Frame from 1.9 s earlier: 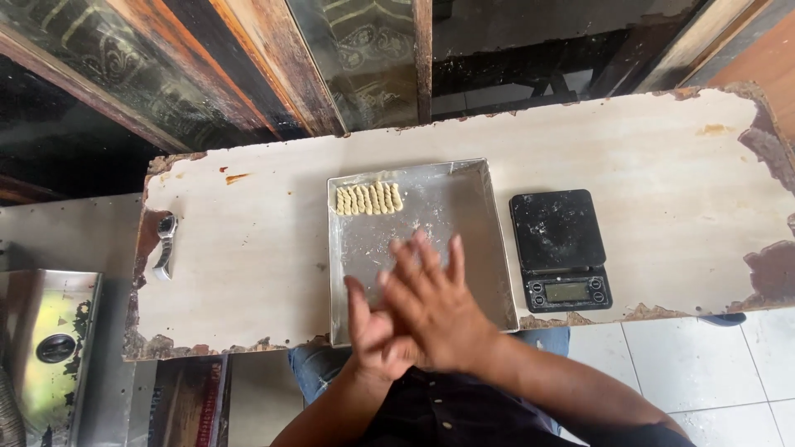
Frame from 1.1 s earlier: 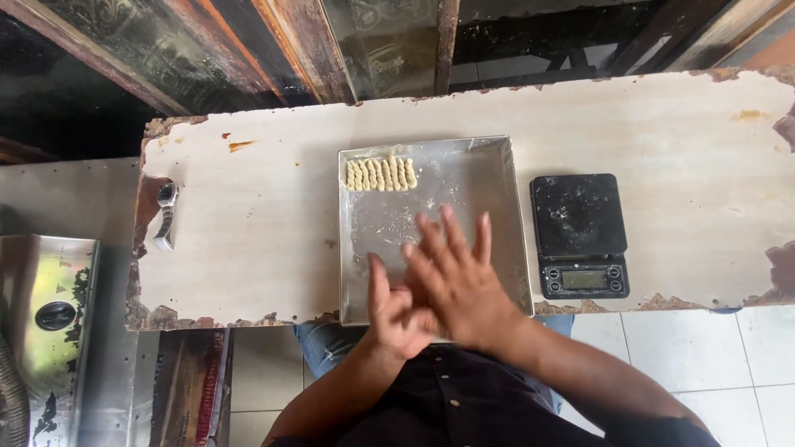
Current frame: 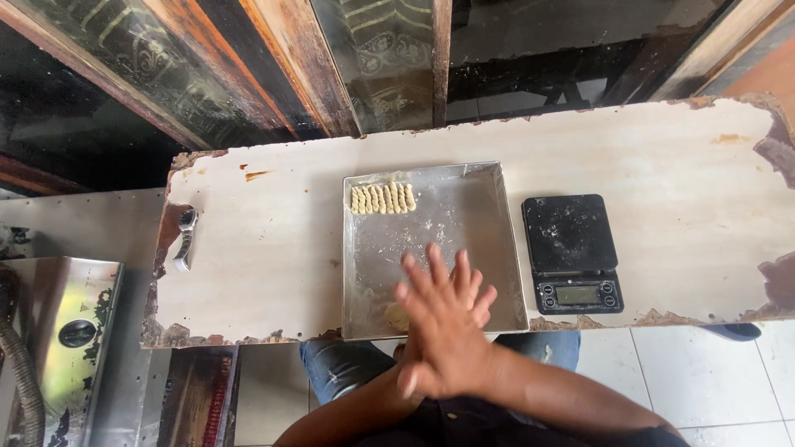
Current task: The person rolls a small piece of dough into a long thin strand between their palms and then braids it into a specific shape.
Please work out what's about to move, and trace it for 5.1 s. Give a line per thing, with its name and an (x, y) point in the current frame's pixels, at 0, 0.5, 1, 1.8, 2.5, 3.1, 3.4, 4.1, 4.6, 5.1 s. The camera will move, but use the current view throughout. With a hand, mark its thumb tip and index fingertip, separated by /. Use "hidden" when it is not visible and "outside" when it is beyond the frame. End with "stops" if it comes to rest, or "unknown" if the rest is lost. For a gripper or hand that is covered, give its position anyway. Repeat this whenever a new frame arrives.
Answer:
left hand: (400, 299)/(437, 251) (377, 309)/(416, 253) (393, 308)/(421, 235) (388, 311)/(415, 255) (399, 319)/(417, 250) (416, 333)/(430, 269) (417, 308)/(428, 253) (415, 312)/(427, 254) (411, 299)/(426, 249) (414, 310)/(426, 253)
right hand: (407, 385)/(400, 288) (422, 350)/(412, 262) (464, 333)/(464, 243) (444, 372)/(430, 269) (455, 373)/(447, 269) (454, 366)/(437, 274) (449, 357)/(436, 276) (450, 347)/(450, 260) (441, 373)/(431, 271) (449, 336)/(447, 250)

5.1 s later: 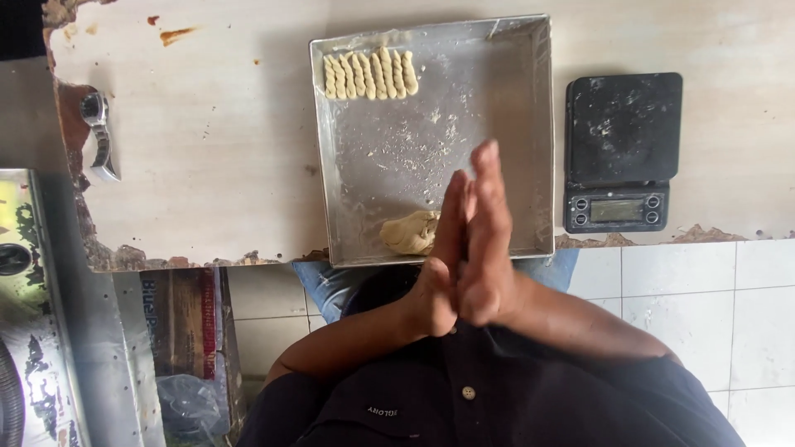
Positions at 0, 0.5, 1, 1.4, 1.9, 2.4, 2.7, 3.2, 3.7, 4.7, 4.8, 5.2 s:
left hand: (423, 261)/(436, 173) (414, 257)/(435, 171) (396, 257)/(431, 169) (415, 262)/(449, 190) (415, 272)/(444, 183) (400, 260)/(451, 163) (396, 198)/(486, 153) (406, 221)/(462, 165) (399, 199)/(473, 172) (403, 198)/(482, 184) (402, 199)/(478, 188) (404, 198)/(492, 193)
right hand: (472, 304)/(476, 183) (463, 311)/(458, 193) (457, 365)/(446, 237) (465, 346)/(460, 214) (471, 304)/(473, 180) (446, 345)/(443, 217) (499, 259)/(448, 135) (402, 284)/(375, 165) (405, 326)/(398, 220) (385, 331)/(376, 229) (401, 298)/(399, 188) (411, 293)/(417, 186)

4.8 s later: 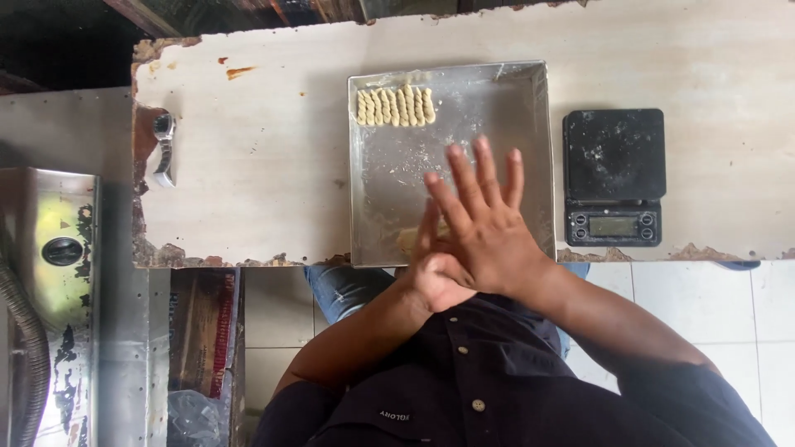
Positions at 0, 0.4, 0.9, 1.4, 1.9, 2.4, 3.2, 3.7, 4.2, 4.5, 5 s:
left hand: (423, 200)/(491, 194) (426, 197)/(503, 195) (415, 217)/(468, 184) (426, 215)/(481, 166) (406, 198)/(485, 194) (403, 184)/(494, 181) (406, 192)/(486, 188) (409, 189)/(494, 182) (405, 194)/(481, 188) (406, 191)/(483, 185) (417, 195)/(490, 190)
right hand: (420, 279)/(423, 181) (429, 276)/(439, 180) (420, 314)/(418, 216) (404, 335)/(394, 238) (403, 316)/(393, 219) (426, 289)/(428, 195) (406, 334)/(393, 235) (401, 294)/(402, 198) (413, 313)/(409, 218) (410, 317)/(407, 220) (399, 317)/(392, 219)

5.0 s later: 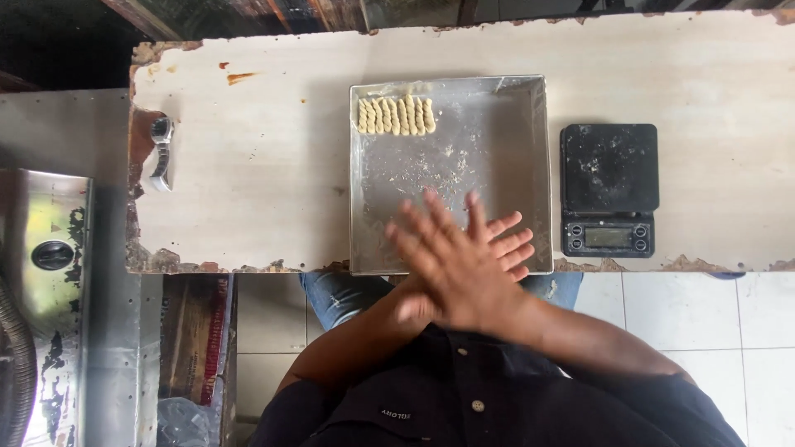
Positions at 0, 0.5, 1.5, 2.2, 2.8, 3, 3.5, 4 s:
left hand: (417, 206)/(489, 202) (405, 206)/(480, 188) (420, 200)/(497, 199) (442, 189)/(497, 194) (414, 201)/(489, 197) (420, 205)/(494, 202) (430, 196)/(493, 193) (437, 196)/(500, 192)
right hand: (400, 327)/(393, 230) (418, 310)/(422, 215) (408, 344)/(404, 244) (406, 341)/(397, 244) (412, 328)/(411, 232) (411, 296)/(419, 200) (406, 334)/(399, 235) (411, 314)/(413, 218)

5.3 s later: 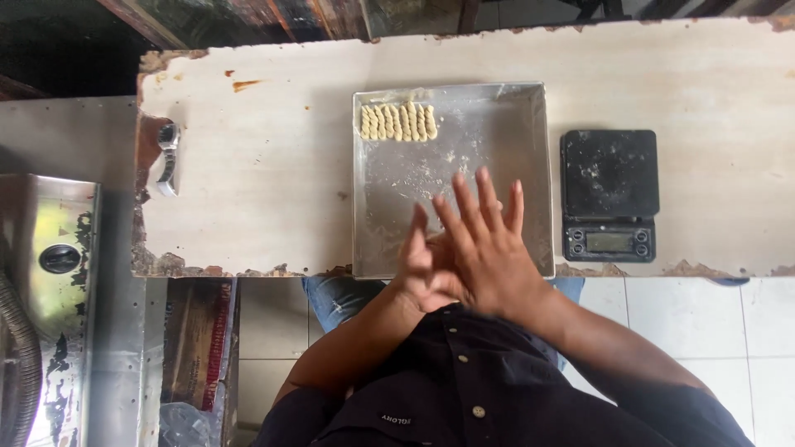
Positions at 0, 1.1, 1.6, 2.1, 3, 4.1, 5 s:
left hand: (428, 196)/(495, 198) (405, 234)/(457, 202) (411, 190)/(492, 187) (429, 204)/(501, 202) (418, 197)/(490, 191) (375, 281)/(385, 198) (444, 192)/(500, 188)
right hand: (420, 298)/(426, 203) (415, 311)/(422, 217) (409, 320)/(409, 224) (398, 338)/(390, 239) (413, 317)/(415, 222) (407, 307)/(408, 203) (400, 330)/(392, 234)

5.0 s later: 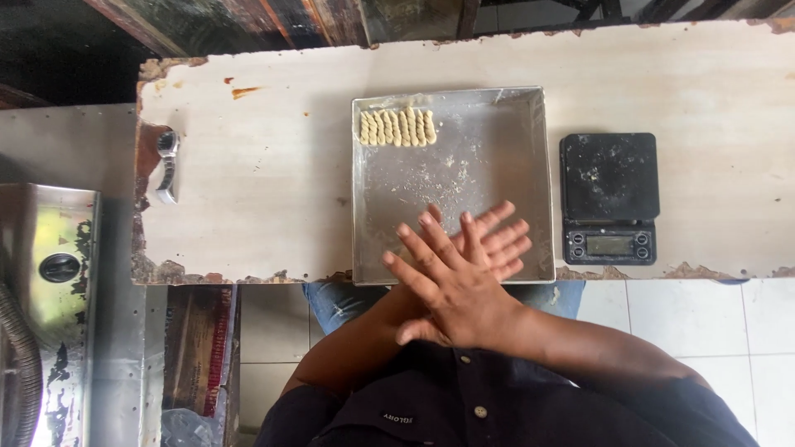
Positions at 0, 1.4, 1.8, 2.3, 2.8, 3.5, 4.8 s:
left hand: (446, 197)/(502, 192) (399, 241)/(433, 193) (433, 213)/(487, 218) (402, 208)/(460, 179) (417, 268)/(422, 204) (426, 300)/(420, 219) (427, 266)/(458, 202)
right hand: (403, 335)/(395, 239) (413, 302)/(415, 195) (487, 430)/(475, 383) (418, 280)/(430, 185) (458, 274)/(457, 170) (453, 277)/(448, 174) (468, 284)/(456, 181)

